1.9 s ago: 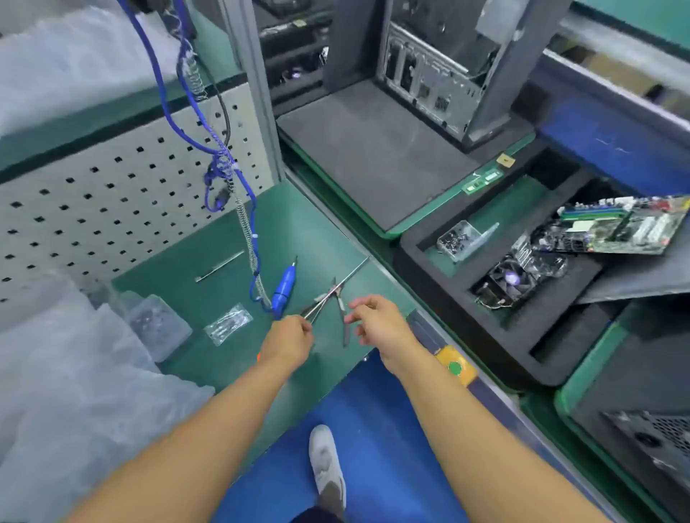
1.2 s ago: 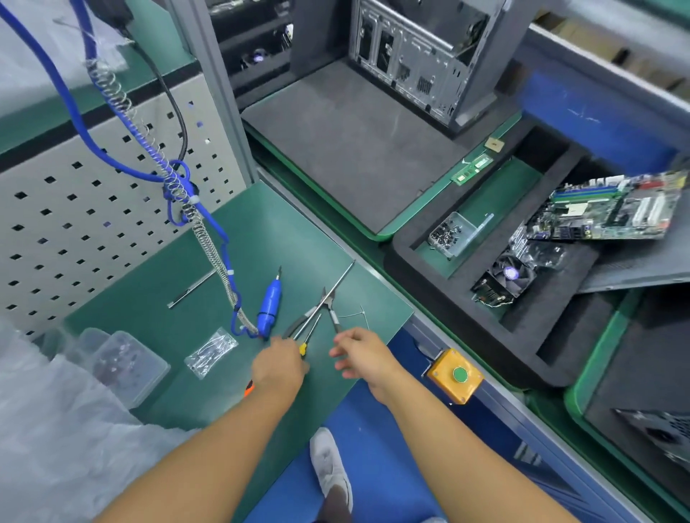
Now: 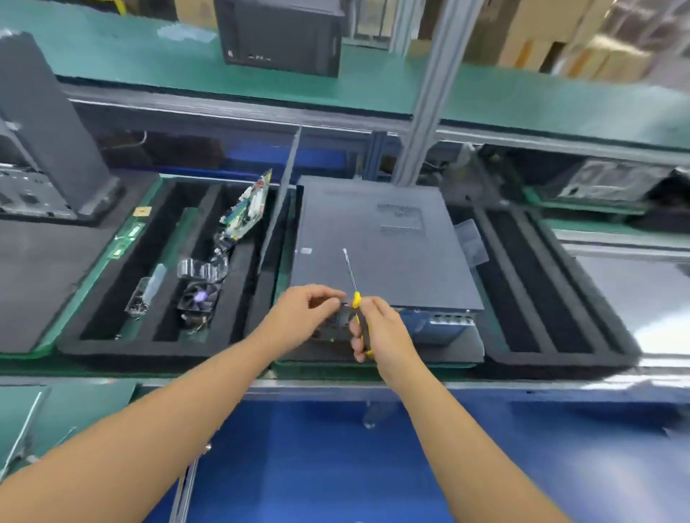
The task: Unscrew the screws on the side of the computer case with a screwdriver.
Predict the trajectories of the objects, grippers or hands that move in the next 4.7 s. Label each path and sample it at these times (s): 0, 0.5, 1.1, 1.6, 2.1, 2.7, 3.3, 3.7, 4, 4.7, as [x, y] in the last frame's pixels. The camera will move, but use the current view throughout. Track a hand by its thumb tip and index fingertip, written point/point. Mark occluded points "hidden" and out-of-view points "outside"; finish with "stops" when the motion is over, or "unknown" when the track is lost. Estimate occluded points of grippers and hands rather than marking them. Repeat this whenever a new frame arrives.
yellow and black screwdriver: [358, 303] [461, 351] [477, 352] [477, 352] [475, 352] [480, 355] [485, 357] [479, 360] [481, 358] [487, 356]
left hand: [336, 301]/[346, 299] [428, 319]/[435, 294] [464, 315]/[468, 308] [464, 313]/[466, 307] [463, 312]/[466, 306] [460, 317]/[468, 298] stops
right hand: [360, 303]/[347, 311] [460, 341]/[450, 339] [483, 349]/[471, 334] [483, 350]/[471, 334] [480, 349]/[469, 338] [472, 352]/[472, 368] [481, 353]/[476, 367] [481, 369]/[465, 377] [472, 362]/[482, 372] [485, 359]/[479, 367]

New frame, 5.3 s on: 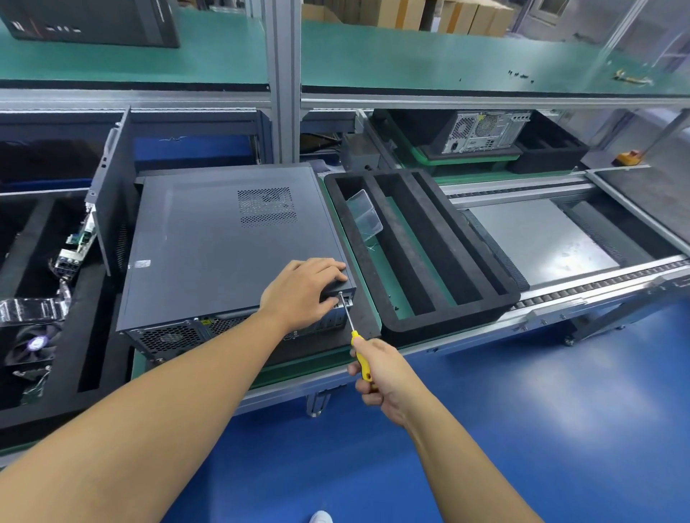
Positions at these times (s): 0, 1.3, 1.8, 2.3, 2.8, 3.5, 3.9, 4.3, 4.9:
left hand: [336, 299]/[342, 280] [331, 300]/[342, 283] [350, 304]/[350, 323] [357, 325]/[358, 321] [356, 320]/[355, 316] [356, 311]/[354, 311] [354, 310]/[358, 309] [357, 317]/[357, 316] [357, 316]/[356, 315]
right hand: [357, 343]/[353, 358] [360, 353]/[346, 365] [360, 347]/[353, 358] [372, 342]/[348, 363] [359, 339]/[353, 360] [354, 333]/[347, 349] [363, 345]/[365, 350] [359, 343]/[347, 362] [361, 340]/[350, 361]

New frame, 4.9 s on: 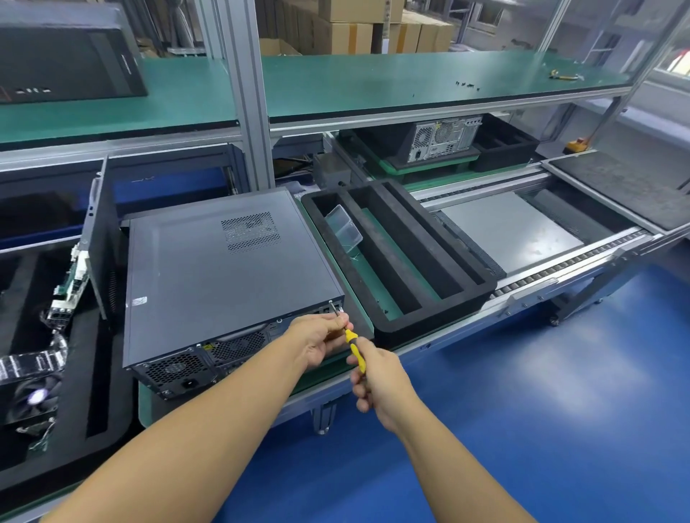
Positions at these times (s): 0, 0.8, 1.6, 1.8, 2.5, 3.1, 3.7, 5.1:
left hand: [348, 321]/[347, 320] [344, 321]/[345, 318] [348, 313]/[348, 313] [345, 318]/[342, 314] [335, 301]/[341, 307] [335, 304]/[342, 305] [337, 310]/[340, 307] [361, 325]/[363, 333]
right hand: [355, 342]/[348, 363] [353, 348]/[349, 363] [349, 350]/[359, 351] [353, 346]/[341, 362] [353, 341]/[346, 356] [353, 343]/[355, 344] [352, 346]/[354, 349] [351, 349]/[354, 350]

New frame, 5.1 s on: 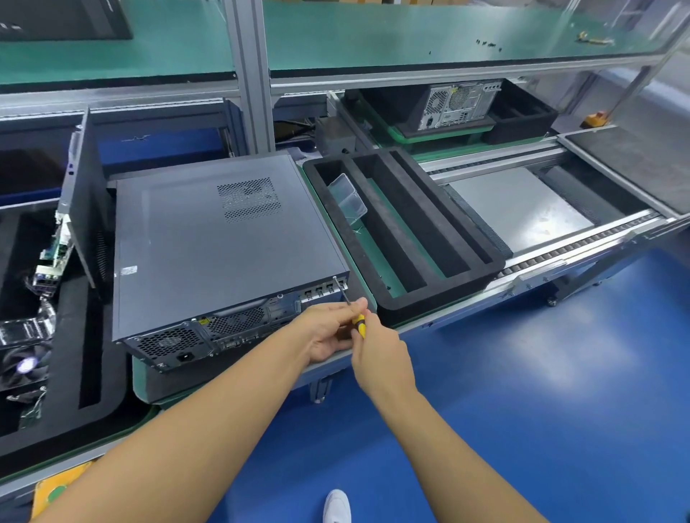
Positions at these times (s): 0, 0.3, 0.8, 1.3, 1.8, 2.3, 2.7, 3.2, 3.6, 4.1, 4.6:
yellow and black screwdriver: [359, 320] [358, 323] [360, 321] [365, 322] [365, 319] [363, 321] [365, 320] [359, 319] [357, 320] [366, 321] [377, 322]
left hand: [367, 304]/[369, 312] [363, 307]/[365, 309] [366, 307]/[367, 304] [372, 312]/[372, 310] [370, 309]/[372, 306] [363, 313]/[367, 303] [363, 317]/[367, 308] [338, 280]/[340, 284] [342, 278]/[348, 283] [341, 274]/[343, 276] [341, 277]/[346, 277]
right hand: [356, 328]/[359, 330] [362, 322]/[350, 338] [365, 314]/[367, 331] [359, 328]/[368, 334] [367, 324]/[372, 338] [370, 325]/[366, 340] [374, 319]/[361, 332] [360, 334]/[366, 328] [357, 338]/[361, 337] [369, 339]/[375, 338] [379, 338]/[386, 337]

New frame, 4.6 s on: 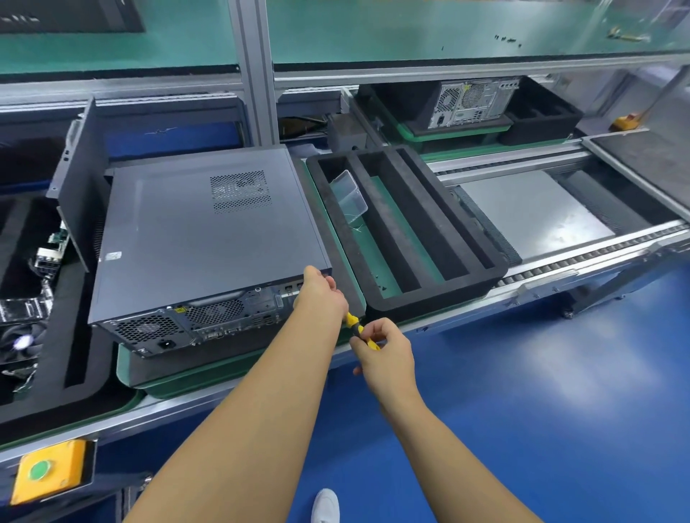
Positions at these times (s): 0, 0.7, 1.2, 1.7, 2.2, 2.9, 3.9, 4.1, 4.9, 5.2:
yellow and black screwdriver: [354, 322] [349, 268] [345, 271] [346, 263] [345, 265] [322, 302] [331, 315] [332, 317] [333, 316] [331, 311]
left hand: [323, 275]/[327, 275] [302, 280]/[314, 272] [307, 289]/[318, 274] [304, 282]/[316, 274] [306, 282]/[318, 273] [311, 285]/[323, 286] [322, 293]/[329, 283] [322, 294]/[329, 282] [322, 290]/[332, 282] [330, 292]/[336, 302]
right hand: [355, 339]/[361, 338] [335, 288]/[334, 288] [328, 287]/[317, 275] [330, 283]/[321, 276] [330, 282]/[321, 275] [325, 303]/[317, 316] [330, 318]/[325, 330] [330, 320]/[324, 332] [336, 311]/[327, 330] [331, 309]/[328, 328]

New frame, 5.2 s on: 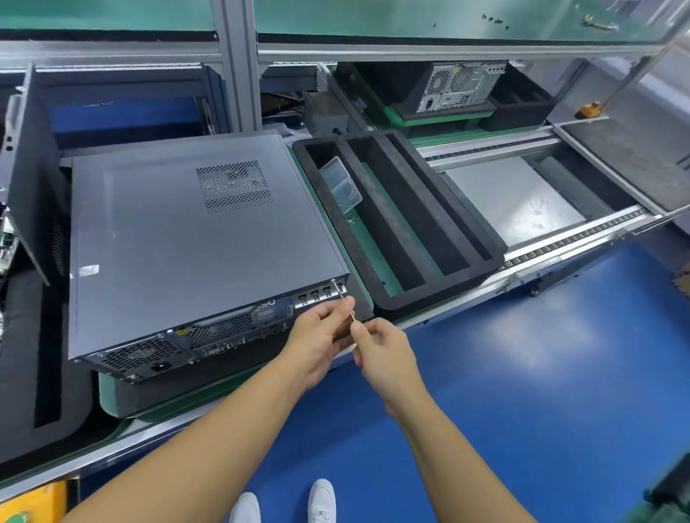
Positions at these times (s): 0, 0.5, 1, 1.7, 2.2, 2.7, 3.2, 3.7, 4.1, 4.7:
left hand: [354, 301]/[357, 310] [360, 308]/[356, 310] [357, 303]/[362, 303] [356, 290]/[361, 297] [327, 282]/[342, 242] [331, 275]/[347, 255] stops
right hand: [357, 321]/[354, 341] [370, 336]/[349, 365] [359, 339]/[368, 349] [362, 330]/[369, 343] [367, 325]/[348, 341] [363, 327]/[346, 346] [364, 328]/[348, 343] [365, 325]/[354, 343] [358, 317]/[356, 337] [365, 326]/[368, 348]

